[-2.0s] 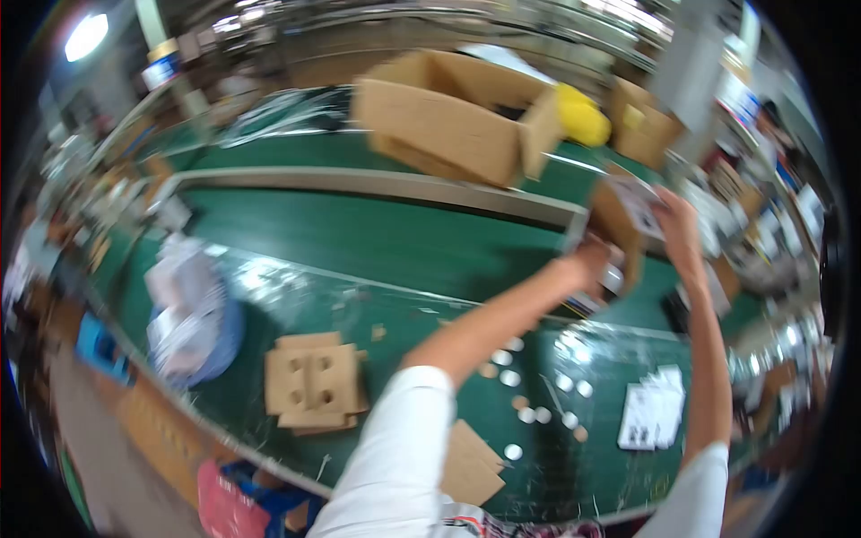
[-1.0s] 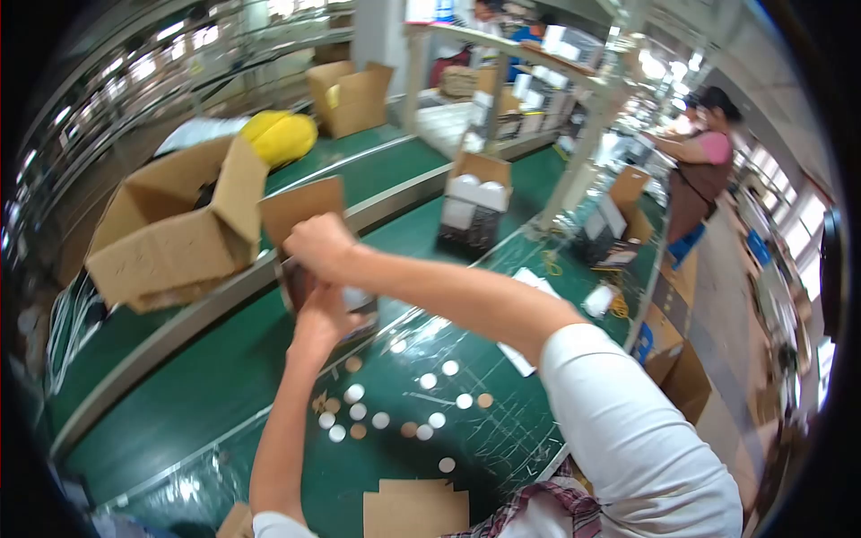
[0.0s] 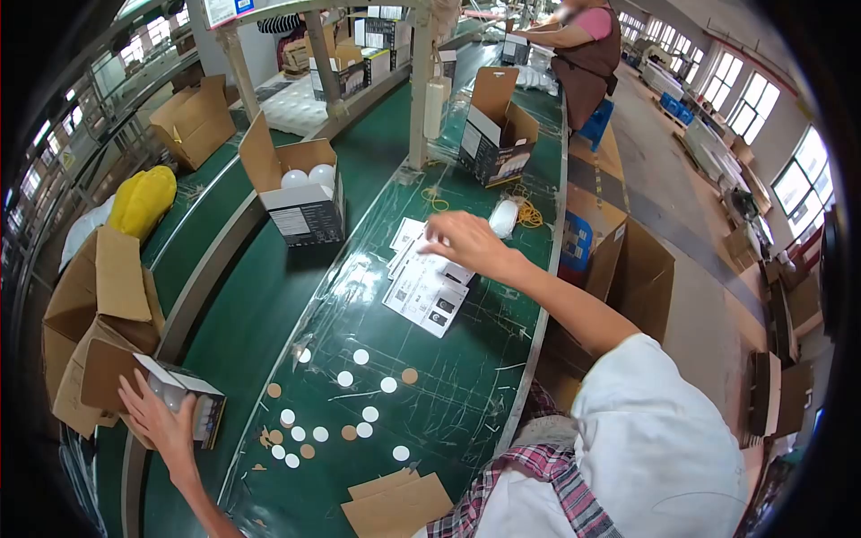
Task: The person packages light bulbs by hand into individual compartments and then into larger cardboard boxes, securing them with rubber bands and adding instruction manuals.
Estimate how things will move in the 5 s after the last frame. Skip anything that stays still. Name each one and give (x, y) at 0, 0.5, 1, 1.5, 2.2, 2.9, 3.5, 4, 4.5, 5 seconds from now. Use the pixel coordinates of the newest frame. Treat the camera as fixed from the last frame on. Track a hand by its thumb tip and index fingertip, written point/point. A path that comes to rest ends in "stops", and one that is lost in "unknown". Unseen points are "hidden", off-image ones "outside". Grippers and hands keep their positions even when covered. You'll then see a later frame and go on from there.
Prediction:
open box of light bulbs: (172, 401) (158, 440) stops
open box of light bulbs: (303, 195) (300, 200) (258, 275) (240, 281) (223, 302) (222, 340) hidden hidden hidden hidden
white instruction leaflet: (425, 299) (421, 298) (394, 274) (206, 257) (195, 295) hidden hidden hidden hidden hidden
left hand: (180, 397)/(137, 365) (303, 218)/(311, 199) (242, 298)/(251, 251) (284, 302)/(247, 249) (268, 330)/(238, 293) (239, 346)/(206, 305) (649, 279)/(647, 274) (573, 311)/(559, 298) (569, 307)/(550, 302) (574, 302)/(561, 303)
right hand: (419, 255)/(437, 240) (431, 298)/(441, 278) (414, 273)/(405, 262) (219, 234)/(205, 237) (202, 281)/(199, 276) (217, 297)/(215, 293) (641, 308)/(642, 309) (576, 329)/(584, 313) (568, 322)/(572, 311) (571, 320)/(581, 307)

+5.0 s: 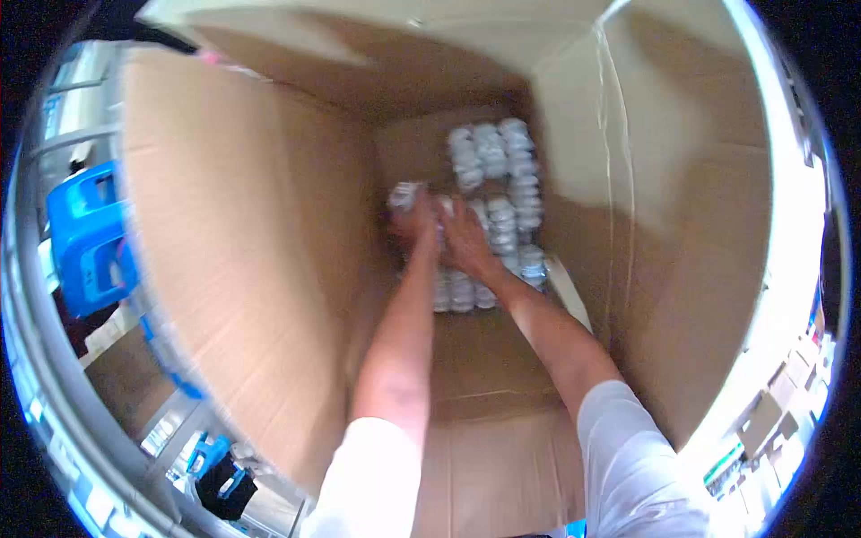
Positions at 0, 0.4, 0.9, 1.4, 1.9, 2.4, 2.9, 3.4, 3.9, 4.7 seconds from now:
rubber-banded bundle of white packets: (408, 203) (439, 216) hidden outside outside outside outside outside hidden hidden
rubber-banded bundle of white packets: (445, 222) (428, 422) hidden outside outside outside outside outside hidden hidden
left hand: (421, 187)/(402, 198) (468, 256)/(388, 219) unknown
right hand: (438, 250)/(438, 201) (448, 305)/(479, 241) unknown

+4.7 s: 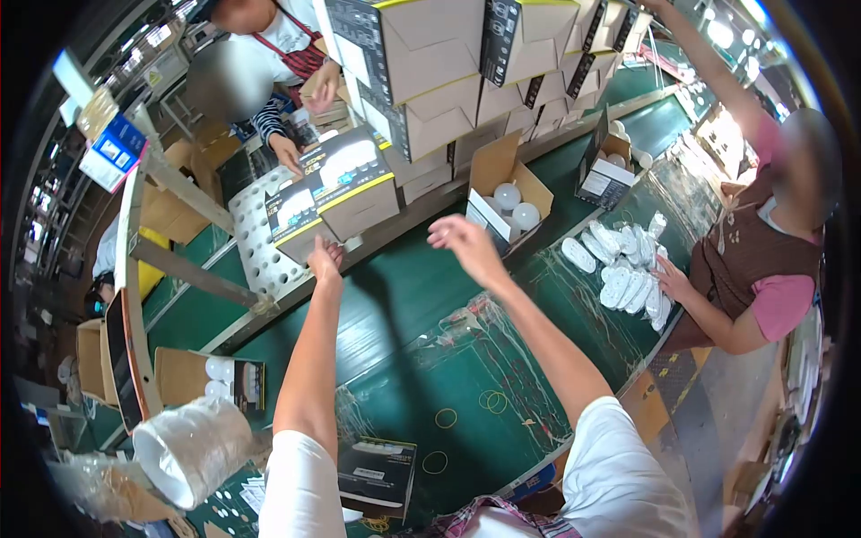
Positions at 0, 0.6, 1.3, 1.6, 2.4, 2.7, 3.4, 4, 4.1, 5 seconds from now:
stack of printed bulb boxes: (464, 65) (464, 65) (464, 65) (464, 65) (471, 45) (470, 43) (615, 109) (622, 529) outside outside
left hand: (316, 232)/(331, 238) (312, 236)/(325, 238) (302, 113)/(302, 106) (329, 111)/(329, 108) (363, 102)/(363, 102) (376, 101)/(391, 100) (497, 199)/(446, 153) outside outside outside
right hand: (444, 230)/(435, 230) (502, 170)/(497, 163) (612, 141)/(602, 134) (591, 95)/(577, 93) (595, 53)/(574, 58) (597, 49)/(574, 49) (738, 126)/(716, 106) (764, 452)/(767, 421) (738, 494)/(744, 464) outside

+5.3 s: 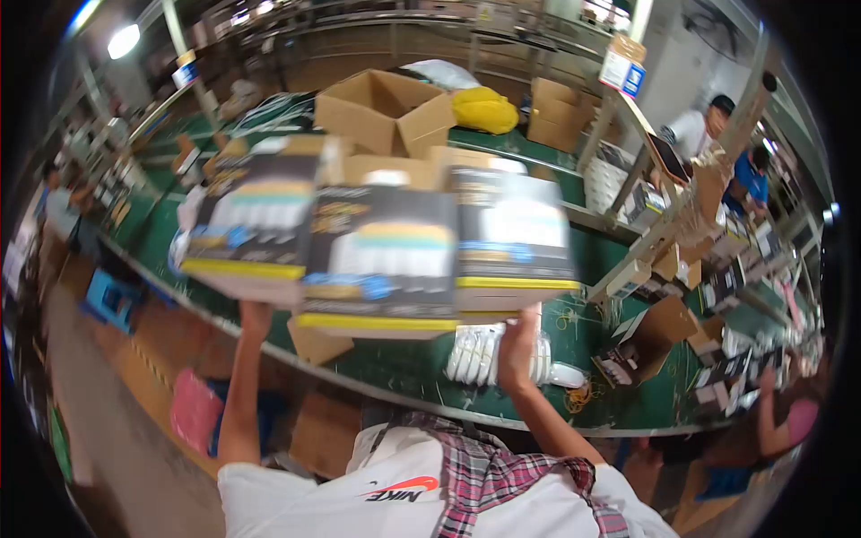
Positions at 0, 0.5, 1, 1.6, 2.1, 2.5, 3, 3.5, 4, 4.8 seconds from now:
stack of printed bulb boxes: (381, 242) (308, 225) (300, 238) stops
open bulb box with four-hole insert: (653, 267) (653, 267) (649, 264) (564, 234) (598, 314) (472, 309) (424, 285) (432, 294) stops
plastic-wrapped white packet: (566, 377) (566, 377) (566, 377) (566, 377) (566, 377) (566, 377) (570, 370) (573, 363) (542, 302) hidden
left hand: (257, 285)/(267, 278) (292, 218)/(296, 221) (352, 193)/(353, 198) (343, 206)/(344, 210) (300, 321)/(294, 327) (426, 279)/(438, 266) (384, 245)/(393, 238) (410, 252)/(415, 252) (387, 298)/(411, 286) (399, 300)/(406, 295)
right hand: (529, 310)/(521, 292) (349, 266)/(361, 258) (626, 236)/(646, 233) (558, 212)/(563, 212) (577, 320)/(584, 314) (445, 342)/(449, 329) (526, 359)/(531, 353) (565, 357)/(580, 372) (543, 313)/(545, 303) (425, 307)/(429, 305)

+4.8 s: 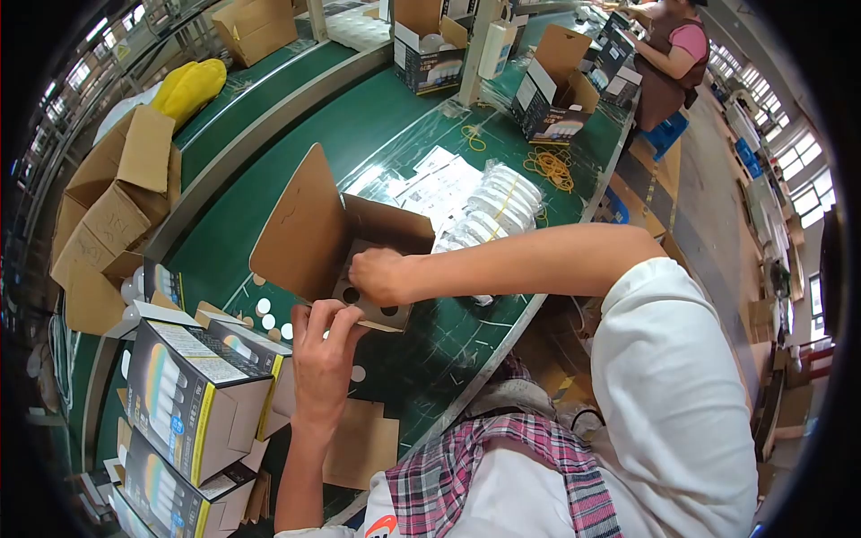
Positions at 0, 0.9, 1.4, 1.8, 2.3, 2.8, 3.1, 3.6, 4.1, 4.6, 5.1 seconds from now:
open bulb box with four-hole insert: (370, 265) (367, 267) (360, 300) (588, 147) (608, 137) (610, 135) stops
open box of light bulbs: (145, 292) (145, 292) (145, 292) (145, 292) (145, 292) (145, 292) (109, 372) (105, 358) (83, 154) (317, 177) (318, 216)
open box of light bulbs: (430, 56) (430, 56) (430, 56) (430, 56) (430, 56) (430, 56) (430, 56) (347, 83) (460, 81) (525, 108) (522, 106)
left hand: (356, 329)/(357, 313) (354, 334)/(360, 316) (345, 364)/(356, 339) (354, 368)/(349, 351) (251, 440)/(258, 413) unknown
right hand: (371, 293)/(369, 286) (393, 286)/(387, 270) (445, 253)/(445, 243) (667, 130)/(657, 133) (640, 156)/(646, 142) (517, 43)/(507, 37) (369, 74)/(368, 53) (368, 102)/(367, 87) (476, 97)/(474, 82) (545, 129)/(545, 117) (535, 179)/(530, 170)

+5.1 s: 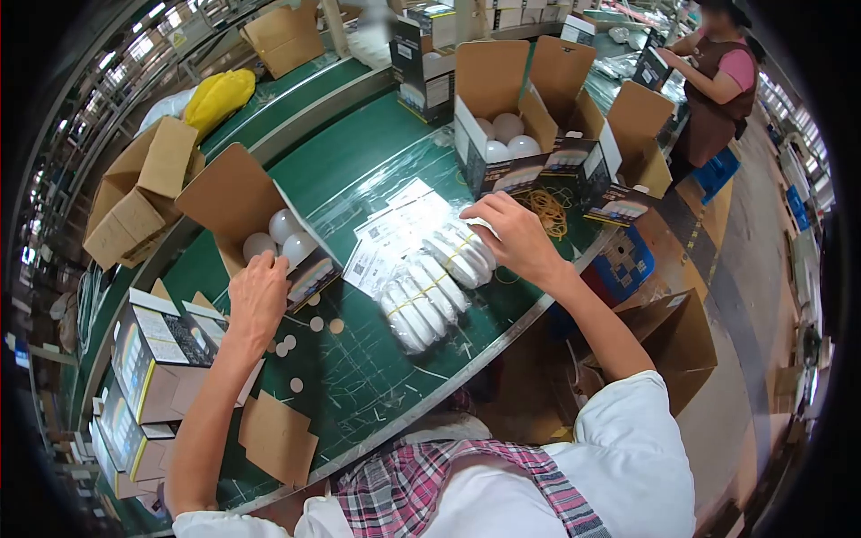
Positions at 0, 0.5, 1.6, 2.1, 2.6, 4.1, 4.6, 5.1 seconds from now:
open box of light bulbs: (276, 245) (259, 253) (237, 263) (240, 255) (239, 261) (195, 199) stops
open box of light bulbs: (426, 78) (426, 78) (426, 78) (426, 78) (426, 78) (426, 78) (308, 134) (277, 222)
white instruction leaflet: (373, 268) (363, 284) (201, 216) (225, 235) (243, 255) hidden hidden hidden
white instruction leaflet: hidden hidden (318, 254) (318, 254) hidden (344, 179) (391, 151) (339, 133)
left hand: (284, 286)/(278, 273) (273, 295)/(276, 283) (304, 271)/(250, 223) (311, 286)/(271, 232) (314, 293)/(283, 244) (337, 204)/(335, 195) (333, 121)/(308, 122) (243, 219)/(235, 227)
right hand: (478, 229)/(471, 217) (369, 283)/(374, 257) (242, 191)/(217, 191) (241, 216)/(241, 212) (261, 239)/(261, 235) (379, 166)/(380, 160) (423, 150)/(412, 142) (380, 137)/(369, 124)

